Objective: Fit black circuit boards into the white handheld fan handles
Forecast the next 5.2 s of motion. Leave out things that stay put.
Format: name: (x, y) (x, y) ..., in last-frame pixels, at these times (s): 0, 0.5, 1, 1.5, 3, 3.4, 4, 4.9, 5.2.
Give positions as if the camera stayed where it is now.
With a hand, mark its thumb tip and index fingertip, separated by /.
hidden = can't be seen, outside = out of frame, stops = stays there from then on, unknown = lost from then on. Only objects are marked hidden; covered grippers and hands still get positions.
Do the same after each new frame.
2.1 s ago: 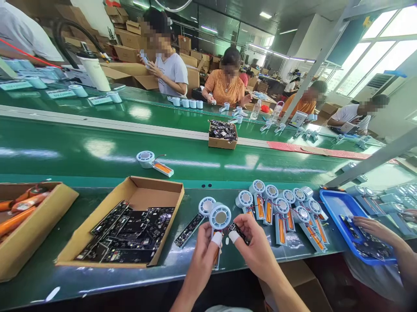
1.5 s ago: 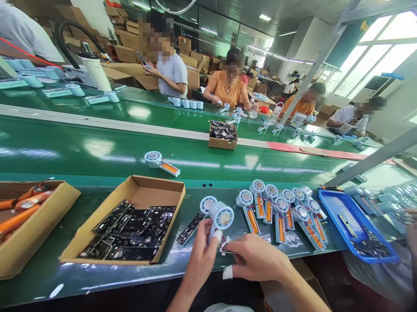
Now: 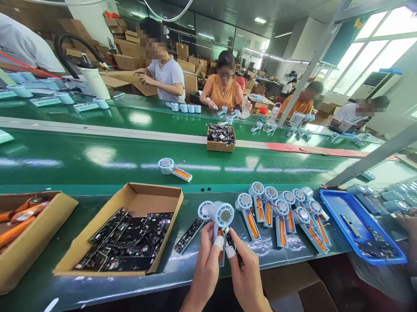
white handheld fan: (222, 225) (221, 220) (225, 215) (216, 186) (268, 161) stops
white handheld fan with circuit board: (197, 222) (197, 222) (202, 219) (208, 195) (262, 163) stops
white handheld fan: (173, 169) (173, 169) (173, 169) (173, 169) (221, 218) (220, 216) (219, 214) (217, 218) (220, 218)
black circuit board: (233, 245) (223, 240) (227, 227) hidden (269, 166) stops
black circuit board: hidden hidden hidden hidden hidden (110, 204) (201, 233) (217, 225) (219, 227)
left hand: (218, 235)/(217, 223) (218, 230)/(215, 221) (193, 231)/(199, 225) (198, 222)/(206, 219) (64, 207)/(51, 197) (53, 205)/(81, 200) (209, 232)/(209, 230) (213, 228)/(218, 228) (218, 228)/(222, 223)
right hand: (231, 249)/(227, 229) (227, 252)/(222, 223) (235, 242)/(229, 218) (215, 205)/(220, 189) (228, 241)/(222, 222) (236, 251)/(222, 239) (220, 213)/(218, 220) (224, 212)/(221, 210) (229, 210)/(226, 205)

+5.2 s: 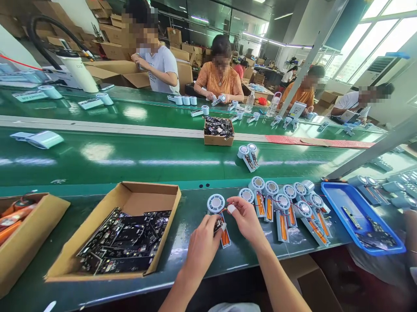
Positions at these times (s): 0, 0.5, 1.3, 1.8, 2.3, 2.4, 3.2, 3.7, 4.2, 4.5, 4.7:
white handheld fan: (219, 216) (214, 220) (209, 223) (213, 222) (209, 224) (210, 224) (209, 227) stops
black circuit board: (218, 224) (215, 228) (200, 232) (208, 234) (191, 231) (188, 230) (184, 237) (180, 238) (196, 237) stops
left hand: (217, 225)/(221, 219) (203, 234)/(212, 230) (202, 232)/(209, 226) (206, 236)/(211, 233) (203, 227)/(202, 234) (202, 227)/(201, 231) (202, 231)/(198, 230) (199, 230)/(193, 227) (198, 237)/(200, 251) (198, 238)/(200, 250) (197, 241)/(199, 252)
right hand: (228, 207)/(225, 202) (225, 204)/(223, 201) (232, 207)/(225, 197) (222, 228)/(214, 223) (226, 230)/(213, 221) (218, 236)/(203, 227) (209, 235)/(199, 230) (211, 234)/(199, 232) (210, 231)/(202, 236) (208, 230)/(204, 239) (208, 230)/(206, 241)

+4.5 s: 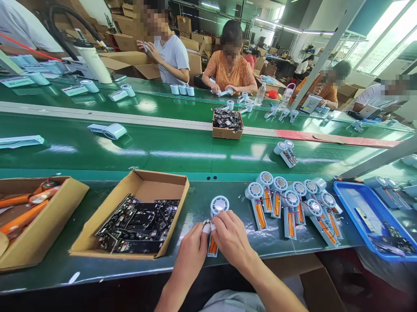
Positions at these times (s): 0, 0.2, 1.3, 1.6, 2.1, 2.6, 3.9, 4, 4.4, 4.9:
black circuit board: (206, 225) (206, 225) (203, 226) (206, 230) (205, 230) (206, 232) (207, 232) (206, 231) (202, 238) (199, 241)
left hand: (205, 228)/(207, 239) (205, 230)/(207, 241) (200, 231)/(202, 221) (202, 237)/(207, 235) (202, 235)/(201, 239) (204, 233)/(204, 237) (211, 235)/(212, 238) (210, 235)/(211, 236) (206, 238)/(210, 230) (203, 239)/(210, 229)
right hand: (216, 221)/(211, 230) (216, 221)/(213, 231) (229, 232)/(215, 226) (221, 231)/(213, 232) (227, 220)/(219, 217) (229, 222)/(222, 222) (215, 236)/(207, 238) (215, 234)/(208, 237) (218, 230)/(211, 231) (219, 227)/(212, 229)

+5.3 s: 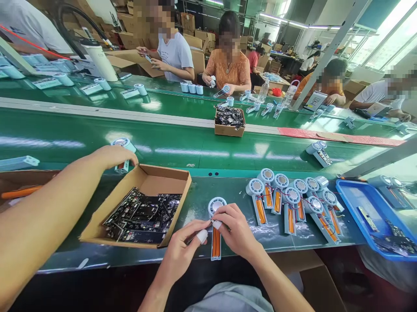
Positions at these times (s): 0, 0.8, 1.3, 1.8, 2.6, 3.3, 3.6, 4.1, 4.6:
black circuit board: (199, 233) (196, 235) (196, 234) (198, 233) (198, 242) (195, 244) (197, 245) (196, 245) (195, 240)
left hand: (206, 232)/(213, 225) (205, 232)/(212, 227) (192, 239)/(204, 220) (190, 241)/(204, 219) (199, 241)/(205, 230) (199, 239)/(206, 229) (201, 240)/(209, 229) (200, 239)/(207, 229) (199, 236)/(211, 230)
right hand: (216, 220)/(209, 222) (213, 223)/(206, 226) (225, 239)/(214, 236) (208, 226)/(206, 226) (215, 229)/(208, 230) (214, 225)/(207, 226) (216, 227)/(208, 229) (217, 227)/(209, 231) (213, 226)/(205, 228)

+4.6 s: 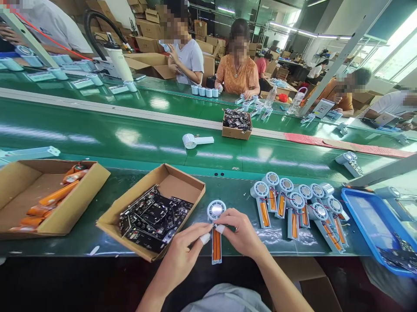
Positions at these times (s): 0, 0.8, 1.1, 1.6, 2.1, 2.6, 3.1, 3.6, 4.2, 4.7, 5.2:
white handheld fan: (216, 225) (215, 228) (216, 221) (215, 215) (216, 215) (216, 215) (216, 208) (223, 204) (214, 198) stops
white handheld fan: (263, 201) (263, 201) (263, 201) (263, 201) (263, 201) (263, 201) (263, 201) (263, 201) (263, 201) (239, 208) (240, 211)
black circuit board: (201, 237) (225, 253) (232, 239) (226, 233) (228, 238) (223, 234) (221, 229) (219, 214) (227, 205) stops
left hand: (204, 233)/(216, 229) (212, 222)/(216, 233) (214, 218)/(219, 222) (215, 220)/(214, 212) unknown
right hand: (218, 224)/(211, 226) (219, 235)/(219, 236) (226, 230)/(226, 220) (229, 234)/(229, 236) (224, 226)/(229, 247) (223, 239)/(220, 224) (226, 237)/(220, 210) (228, 227)/(230, 203) (236, 226)/(231, 210) (245, 224)/(240, 213) (246, 216)/(237, 213)

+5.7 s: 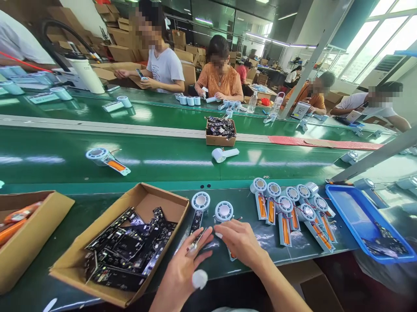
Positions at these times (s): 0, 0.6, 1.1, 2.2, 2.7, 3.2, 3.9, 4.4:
white handheld fan: (227, 223) (227, 224) (226, 224) (224, 232) (222, 230) stops
black circuit board: (194, 247) (206, 242) (211, 237) (205, 238) stops
left hand: (201, 256)/(202, 232) (207, 247)/(211, 243) (214, 239)/(217, 245) (200, 247)/(203, 236) (205, 246)/(206, 236) (202, 247)/(209, 244) (210, 243)/(214, 242) (207, 241)/(205, 232)
right hand: (222, 231)/(213, 232) (225, 231)/(217, 233) (224, 235)/(218, 236) (233, 236)/(229, 228) (233, 230)/(224, 229) (217, 237)/(208, 239) (220, 240)/(211, 243) (219, 235)/(212, 238)

